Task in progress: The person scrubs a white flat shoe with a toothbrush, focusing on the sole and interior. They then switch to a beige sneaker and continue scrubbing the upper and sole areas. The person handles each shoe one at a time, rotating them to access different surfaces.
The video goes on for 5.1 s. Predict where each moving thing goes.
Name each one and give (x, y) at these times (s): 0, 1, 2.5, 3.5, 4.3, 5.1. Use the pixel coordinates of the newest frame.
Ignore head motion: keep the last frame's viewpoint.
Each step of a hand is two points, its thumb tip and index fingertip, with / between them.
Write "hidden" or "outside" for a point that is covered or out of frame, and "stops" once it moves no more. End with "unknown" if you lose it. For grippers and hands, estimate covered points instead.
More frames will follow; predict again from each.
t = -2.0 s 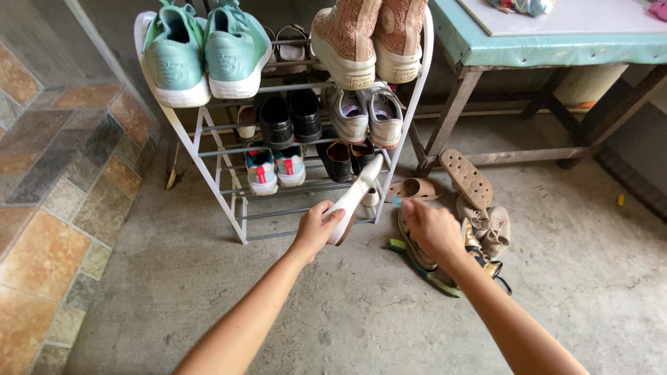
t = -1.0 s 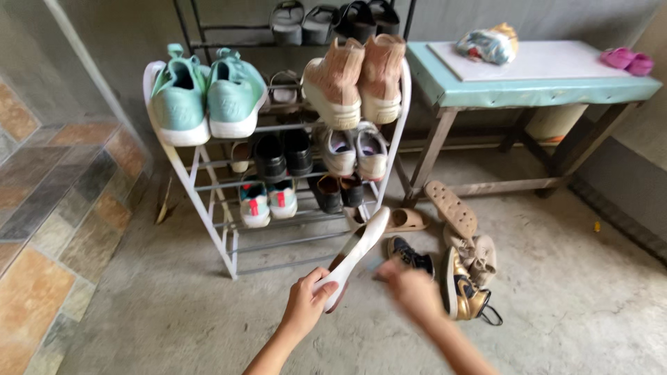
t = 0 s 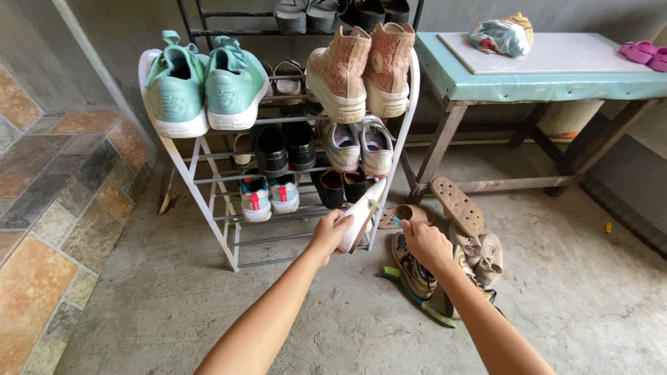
white flat shoe: (361, 216) (360, 216) (391, 259) (380, 248) (354, 263) (334, 252)
blue toothbrush: (394, 219) (389, 240) (431, 235) (397, 226) (390, 223) (354, 267)
left hand: (352, 219)/(349, 225) (327, 203)/(347, 216) (373, 284)/(349, 248) (360, 249)/(364, 235) (331, 268)/(332, 250) (297, 246)/(317, 238)
right hand: (402, 220)/(410, 231) (396, 246)/(407, 260) (408, 251)/(406, 253) (402, 236)/(404, 222) (394, 243)/(391, 237) (362, 274)/(348, 257)

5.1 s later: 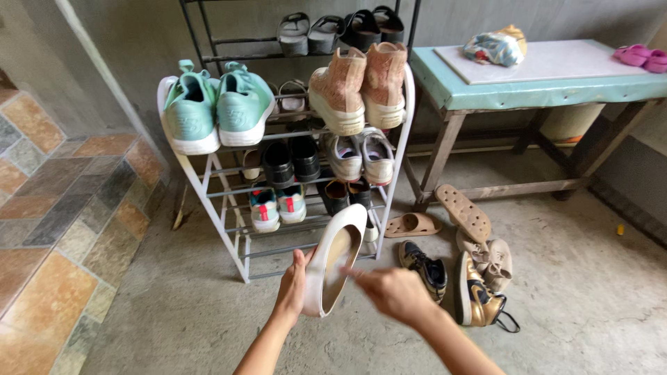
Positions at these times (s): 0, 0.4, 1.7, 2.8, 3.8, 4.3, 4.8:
white flat shoe: (335, 259) (337, 262) (339, 263) (337, 250) (342, 252) (320, 241) (337, 254)
blue toothbrush: (353, 273) (367, 252) (400, 228) (376, 237) (367, 243) (355, 269) (378, 241)
left hand: (298, 254)/(318, 247) (295, 252)/(318, 249) (318, 263)/(323, 253) (309, 254)/(328, 260) (321, 257)/(326, 245) (304, 249)/(311, 238) (327, 261)/(326, 244)
right hand: (361, 280)/(347, 263) (379, 267)/(366, 248) (410, 244)/(404, 220) (394, 253)/(385, 234) (380, 259)/(370, 240) (371, 277)/(360, 269) (400, 255)/(389, 240)

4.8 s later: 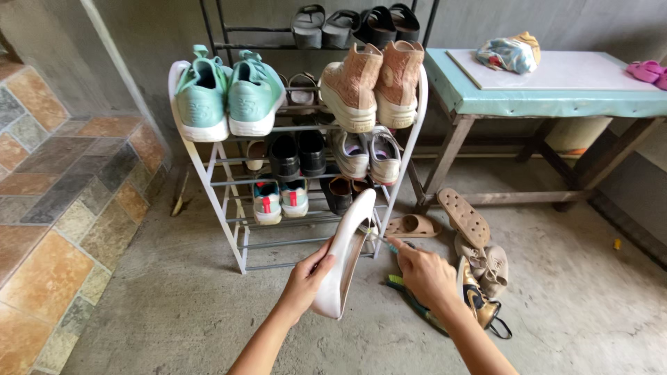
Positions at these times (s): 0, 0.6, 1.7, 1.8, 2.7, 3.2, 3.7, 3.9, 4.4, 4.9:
white flat shoe: (343, 253) (334, 241) (319, 222) (296, 247) (312, 291) (259, 256) (330, 278) (342, 310) (335, 306) (331, 307)
blue toothbrush: (385, 243) (366, 271) (359, 269) (348, 271) (365, 276) (364, 251) (357, 273) (352, 273) (344, 274) (337, 275)
left hand: (333, 258)/(333, 242) (318, 248)/(321, 229) (334, 282)/(318, 231) (325, 277)/(320, 235) (328, 295)/(333, 257) (329, 270)/(317, 222) (330, 282)/(335, 243) (314, 249)/(324, 245) (292, 247)/(323, 249) (291, 256)/(320, 256)
right hand: (406, 258)/(396, 243) (381, 274)/(371, 267) (370, 272)/(374, 274) (369, 276)/(368, 285) (377, 280)/(389, 283) (386, 258)/(385, 263) (370, 279)/(375, 286) (364, 280)/(373, 287) (356, 288)/(350, 268) (348, 294)/(344, 274)

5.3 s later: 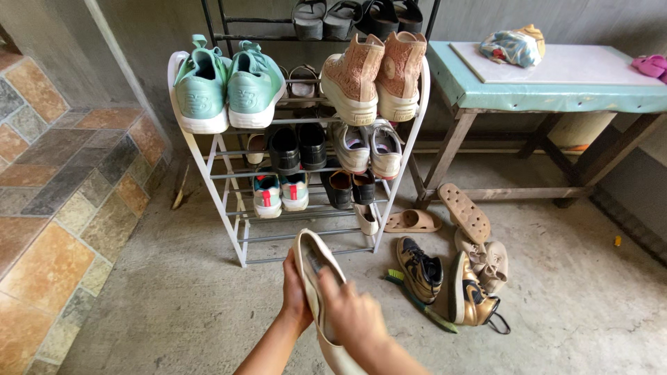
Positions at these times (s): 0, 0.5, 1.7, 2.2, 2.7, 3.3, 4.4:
white flat shoe: (322, 298) (323, 301) (327, 303) (334, 307) (318, 306) (325, 306) (318, 299)
blue toothbrush: (319, 271) (330, 272) (334, 280) (337, 282) (329, 287) (327, 271) (348, 267)
left hand: (286, 253)/(314, 251) (278, 254)/(306, 248) (282, 252)/(309, 259) (295, 255)/(319, 263) (286, 248)/(315, 255) (300, 239)/(324, 243) (310, 252)/(301, 240)
right hand: (335, 302)/(328, 268) (350, 300)/(339, 267) (353, 300)/(346, 282) (359, 298)/(346, 275) (363, 310)/(343, 286) (350, 296)/(339, 268) (364, 280)/(357, 262)

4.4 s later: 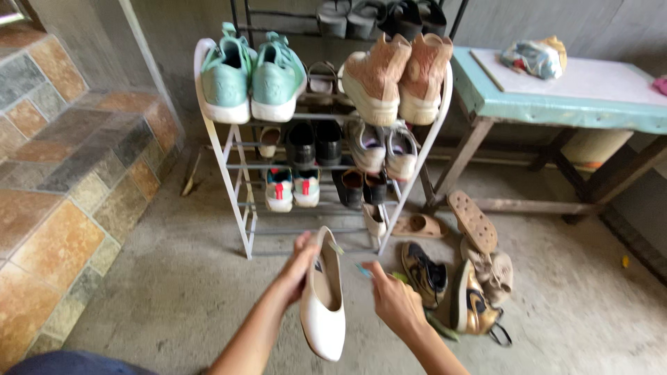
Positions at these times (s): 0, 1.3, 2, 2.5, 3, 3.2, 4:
white flat shoe: (323, 295) (342, 227) (302, 213) (320, 222) (325, 233) (325, 230) (333, 242)
blue toothbrush: (356, 266) (392, 263) (329, 253) (345, 252) (349, 262) (359, 251) (363, 255)
left hand: (319, 248)/(309, 235) (352, 271)/(340, 240) (300, 223)/(304, 221) (312, 227)/(321, 224) (315, 237)/(314, 226) (319, 239)/(323, 228) (321, 246)/(323, 229)
right hand: (371, 279)/(365, 261) (380, 280)/(381, 283) (354, 274)/(346, 263) (371, 267)/(356, 255) (372, 276)/(360, 264) (371, 268)/(367, 258) (373, 276)/(366, 258)

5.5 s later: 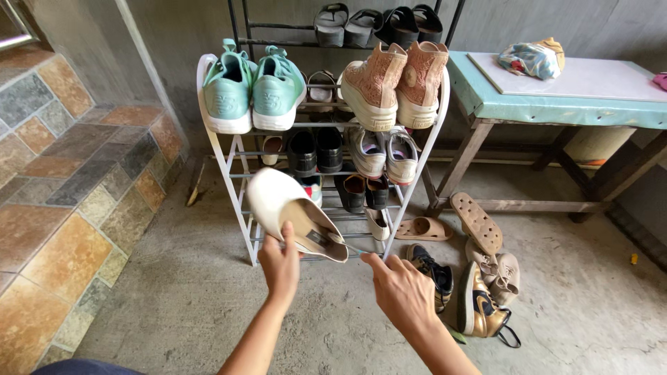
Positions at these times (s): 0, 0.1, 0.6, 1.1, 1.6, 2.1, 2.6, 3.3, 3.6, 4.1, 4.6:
white flat shoe: (295, 215) (296, 214) (320, 246) (325, 268) (336, 264) (331, 258) (317, 233) (308, 219) (318, 225) (330, 228) (300, 220)
blue toothbrush: (347, 247) (348, 246) (352, 255) (345, 258) (356, 254) (361, 242) (350, 243) (347, 254) (341, 255) (353, 248) (427, 212)
left hand: (290, 226)/(297, 234) (290, 224)/(299, 234) (305, 234)/(307, 253) (317, 237)/(308, 235) (323, 237)/(313, 236) (321, 233)/(307, 226) (306, 220)/(294, 214) (302, 224)/(279, 212) (306, 228)/(291, 221) (315, 229)/(305, 222) (295, 222)/(276, 213)
right hand: (378, 269)/(369, 256) (373, 267)/(367, 257) (372, 265)/(360, 257) (363, 273)/(358, 267) (372, 262)/(361, 249) (380, 262)/(376, 249) (370, 270)/(361, 251) (372, 279)/(364, 263) (366, 284)/(354, 263) (374, 268)/(367, 255) (433, 233)/(435, 207)

